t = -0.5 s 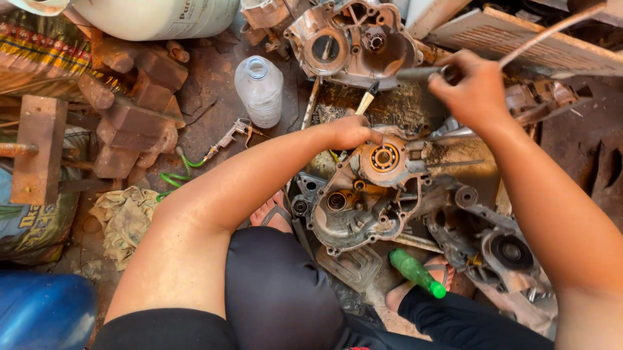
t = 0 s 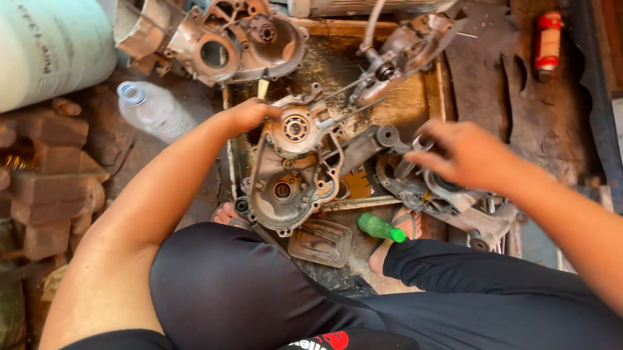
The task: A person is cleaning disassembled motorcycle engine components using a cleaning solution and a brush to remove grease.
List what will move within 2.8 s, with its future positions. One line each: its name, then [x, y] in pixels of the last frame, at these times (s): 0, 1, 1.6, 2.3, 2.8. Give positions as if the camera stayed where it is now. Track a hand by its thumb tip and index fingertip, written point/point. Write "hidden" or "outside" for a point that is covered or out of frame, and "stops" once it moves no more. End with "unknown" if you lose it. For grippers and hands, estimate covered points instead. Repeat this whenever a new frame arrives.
left hand: [282, 117]/[273, 109] [283, 122]/[274, 123] [278, 120]/[271, 123] [291, 118]/[277, 111] [283, 120]/[272, 113]
right hand: [408, 161]/[416, 144] [355, 177]/[357, 162] [354, 160]/[349, 156] [355, 165]/[361, 167] [349, 172]/[353, 171]

